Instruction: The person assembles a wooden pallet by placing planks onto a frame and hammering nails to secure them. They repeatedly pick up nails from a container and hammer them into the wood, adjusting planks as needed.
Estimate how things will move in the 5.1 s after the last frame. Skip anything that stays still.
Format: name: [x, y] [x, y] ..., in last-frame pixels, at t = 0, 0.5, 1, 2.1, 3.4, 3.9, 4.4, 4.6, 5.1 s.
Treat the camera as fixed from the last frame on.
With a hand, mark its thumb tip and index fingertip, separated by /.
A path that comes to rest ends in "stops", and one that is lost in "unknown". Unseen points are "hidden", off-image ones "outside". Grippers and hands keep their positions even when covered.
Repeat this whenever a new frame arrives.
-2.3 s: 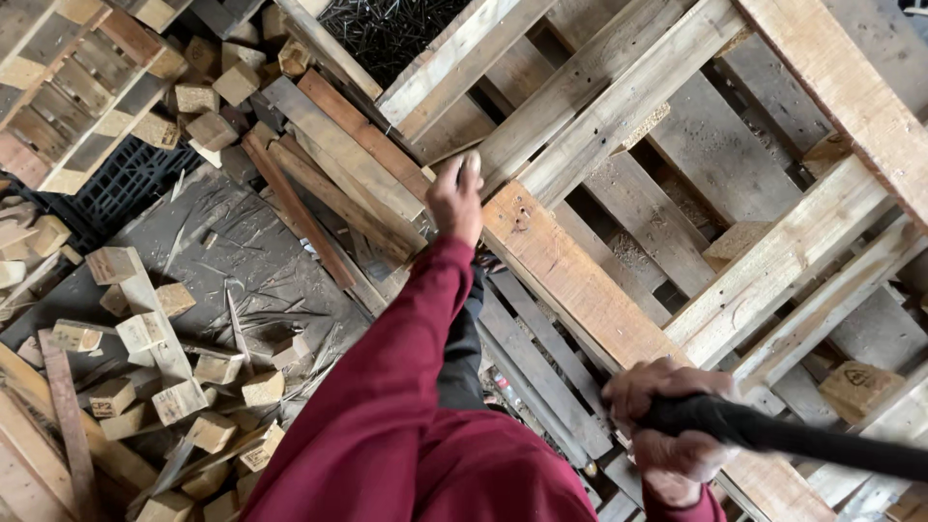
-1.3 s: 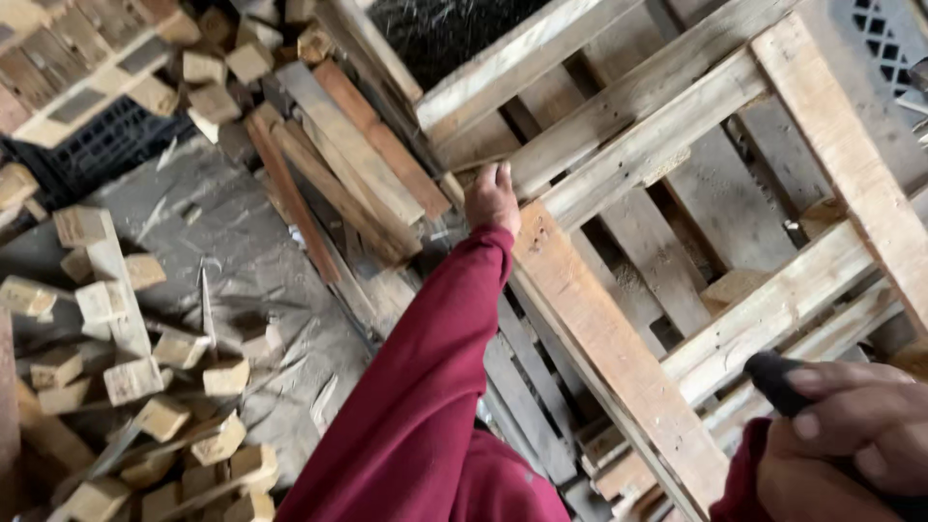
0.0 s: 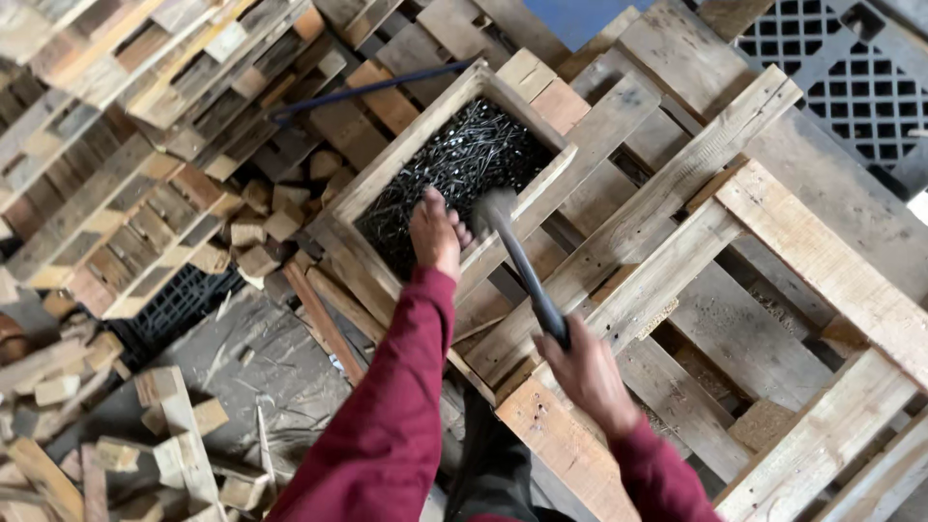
claw hammer with black handle: [528, 278] [503, 216] [503, 216] hidden hidden hidden hidden hidden hidden
left hand: [425, 180]/[447, 201] [535, 388]/[535, 372] outside outside/[669, 506] outside outside outside outside outside
right hand: [539, 339]/[549, 331] [675, 361]/[676, 347] outside outside outside outside outside outside outside

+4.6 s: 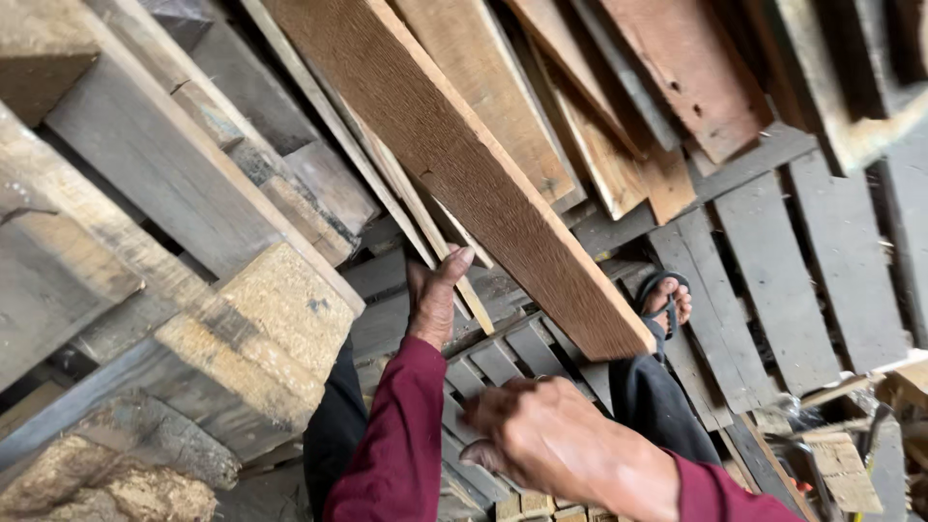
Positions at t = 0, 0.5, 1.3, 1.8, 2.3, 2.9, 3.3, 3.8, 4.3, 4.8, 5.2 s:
reddish-brown plank: [457, 167] [456, 87] [613, 91] stops
grey weathered plank: [348, 142] [361, 139] [375, 182] [377, 163] [373, 174] [368, 161] [368, 174] [369, 163] [397, 208] [434, 300] [491, 210]
yellowish plank: [392, 177] [403, 175] [396, 196] [405, 170] [398, 181] [391, 164] [393, 173] [395, 160] [419, 204] [465, 279] [577, 130]
brown plank with pale edge: hidden hidden [407, 156] [436, 164] [412, 179] [403, 150] [413, 166] [412, 151] [434, 195] [488, 259] [620, 99]
olive-brown plank: hidden hidden [424, 122] [424, 122] [424, 122] [420, 112] [414, 131] [399, 110] [440, 158] [497, 300] [661, 116]
left hand: [482, 221]/[436, 199] [527, 291]/[483, 266] [497, 305]/[464, 275] [515, 290]/[467, 258] [520, 271]/[439, 267] [512, 266]/[454, 240] [520, 257]/[431, 256] [522, 247]/[452, 223] [548, 317]/[449, 303] [607, 483]/[558, 417] outside/[625, 458]
right hand: [436, 459]/[418, 359] [518, 220]/[537, 150] [413, 206]/[452, 198] [527, 311]/[526, 305] [467, 130]/[490, 161] [431, 180]/[481, 95] [434, 180]/[436, 154] [413, 156]/[454, 121] [512, 290]/[524, 280] [568, 382]/[525, 401] [655, 426]/[566, 383]

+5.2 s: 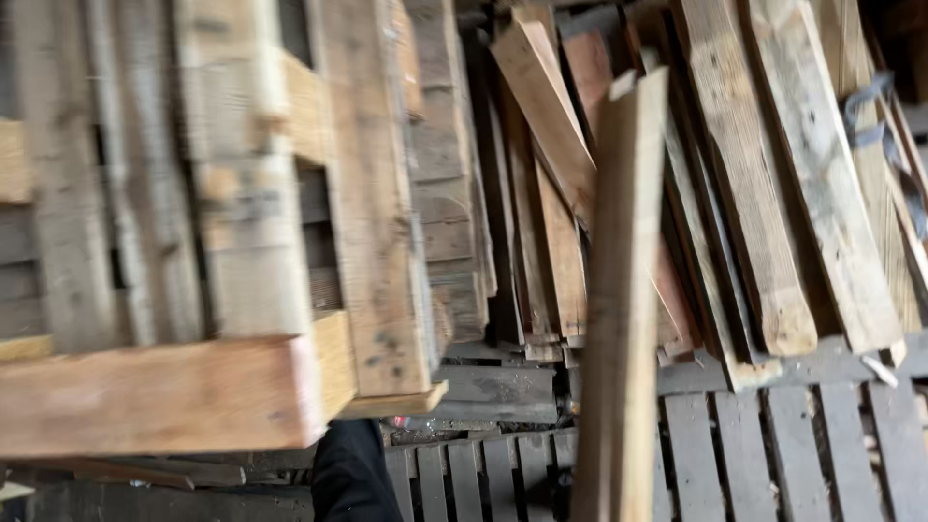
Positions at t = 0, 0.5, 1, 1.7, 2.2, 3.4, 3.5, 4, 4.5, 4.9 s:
grey weathered plank: [594, 304] outside outside outside stops
yellowish plank: [612, 304] outside outside outside stops
brown plank with pale edge: [626, 304] outside outside [55, 199] outside [4, 194] [4, 194] [4, 194] outside outside
olive-brown plank: [641, 297] outside outside outside outside outside outside outside stops
left hand: [601, 467]/[591, 450] [250, 319]/[344, 305] [45, 186]/outside [63, 236]/[54, 130] outside [142, 130]/[118, 44] [129, 125]/[109, 41] [106, 200]/[100, 144] [92, 169]/[103, 125] [161, 196]/[124, 114]
right hand: [607, 446]/[561, 432] [155, 227]/[176, 116] [139, 121]/[123, 66] [398, 111]/[443, 111] outside outside outside [375, 83]/[396, 94] [326, 90]/[361, 90] [352, 104]/[376, 103]

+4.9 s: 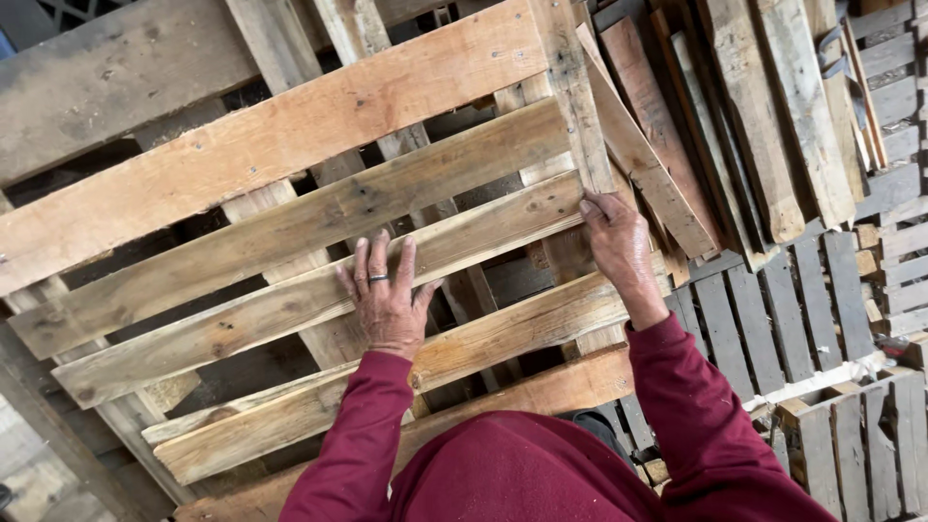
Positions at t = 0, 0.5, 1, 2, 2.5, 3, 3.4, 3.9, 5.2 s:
grey weathered plank: [239, 407] [239, 407] [239, 407] [239, 407] [239, 407] [239, 407] [440, 420] [424, 428] [411, 407]
yellowish plank: [428, 362] [428, 362] [442, 409] [368, 370] [382, 385] [376, 384] [385, 381] stops
left hand: [443, 284]/[411, 239] [465, 345]/[436, 278] [430, 424]/[416, 363] [409, 344]/[383, 329] [441, 372]/[409, 312] [483, 405]/[461, 350] [438, 452]/[430, 400] [430, 441]/[436, 408] [388, 411]/[388, 379]
right hand: [579, 200]/[583, 188] [642, 203]/[641, 196] [661, 303]/[642, 309] [616, 267]/[611, 246] [602, 264]/[605, 245] [600, 259]/[601, 244] [646, 330]/[645, 317] [654, 322]/[655, 301] [610, 299]/[607, 289]

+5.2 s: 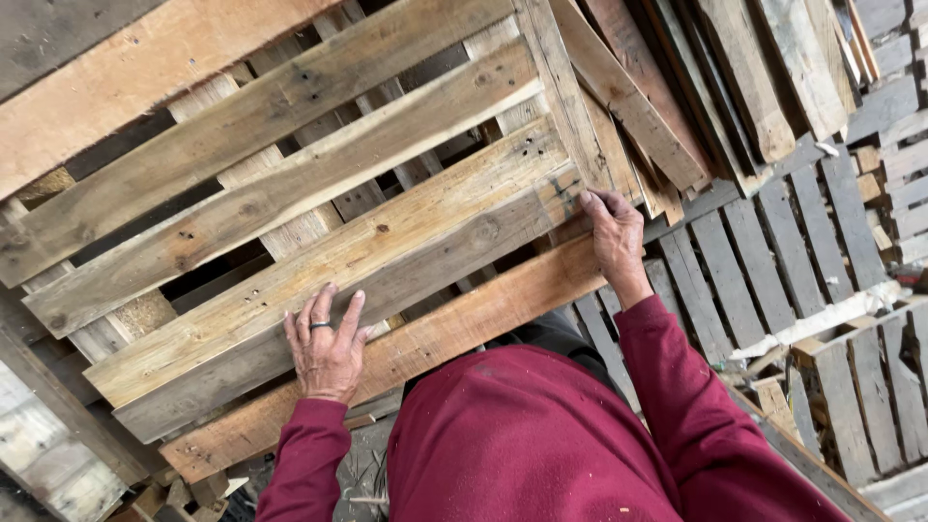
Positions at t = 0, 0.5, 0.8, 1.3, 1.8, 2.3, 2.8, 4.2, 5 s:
grey weathered plank: [377, 297] [370, 297] [370, 298] [436, 239] [436, 239] [436, 239] [436, 239] [379, 297] [364, 301]
yellowish plank: [341, 258] [341, 258] [341, 258] [336, 239] [336, 241] [334, 242] [343, 235] [341, 247] [341, 247]
left hand: [369, 332]/[363, 295] [375, 334]/[365, 297] [372, 328]/[342, 291] [380, 261]/[358, 220] [465, 221]/[437, 159] [460, 227]/[431, 165] [445, 175]/[415, 123] [472, 288]/[455, 241] [462, 285]/[444, 225]
right hand: [581, 187]/[578, 181] [581, 188]/[578, 183] [584, 187]/[582, 179] [538, 120]/[545, 111] [550, 132]/[553, 126] [544, 138]/[545, 132] [542, 108]/[546, 97] [584, 185]/[582, 183] [574, 189]/[577, 183]

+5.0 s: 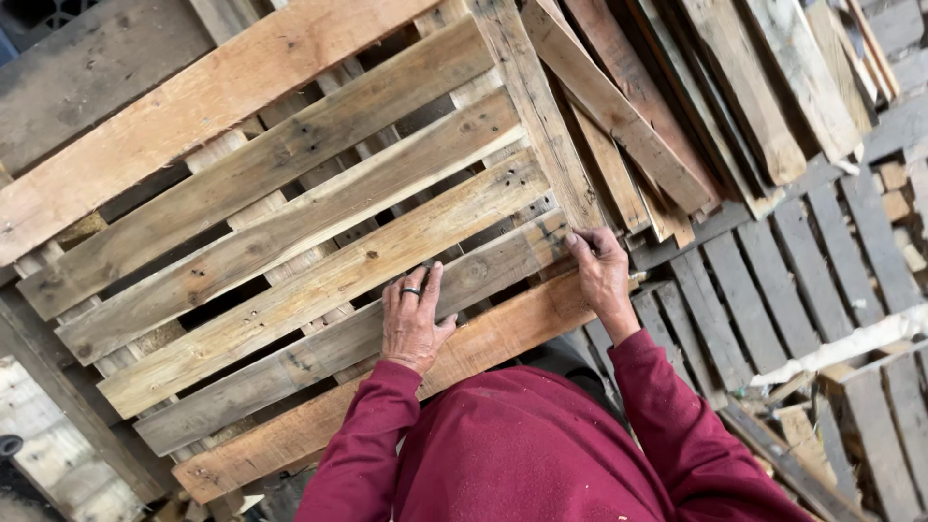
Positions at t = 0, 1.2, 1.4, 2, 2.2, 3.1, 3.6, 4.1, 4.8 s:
grey weathered plank: [360, 335] [177, 390] stops
handful of nails: hidden hidden hidden hidden [63, 487] outside [4, 501] outside outside
left hand: [458, 317]/[438, 260] outside outside outside outside outside outside outside outside
right hand: [563, 225]/[567, 219] [22, 516]/[10, 520] outside [54, 494]/[36, 496] [65, 489]/[59, 484] outside outside outside outside

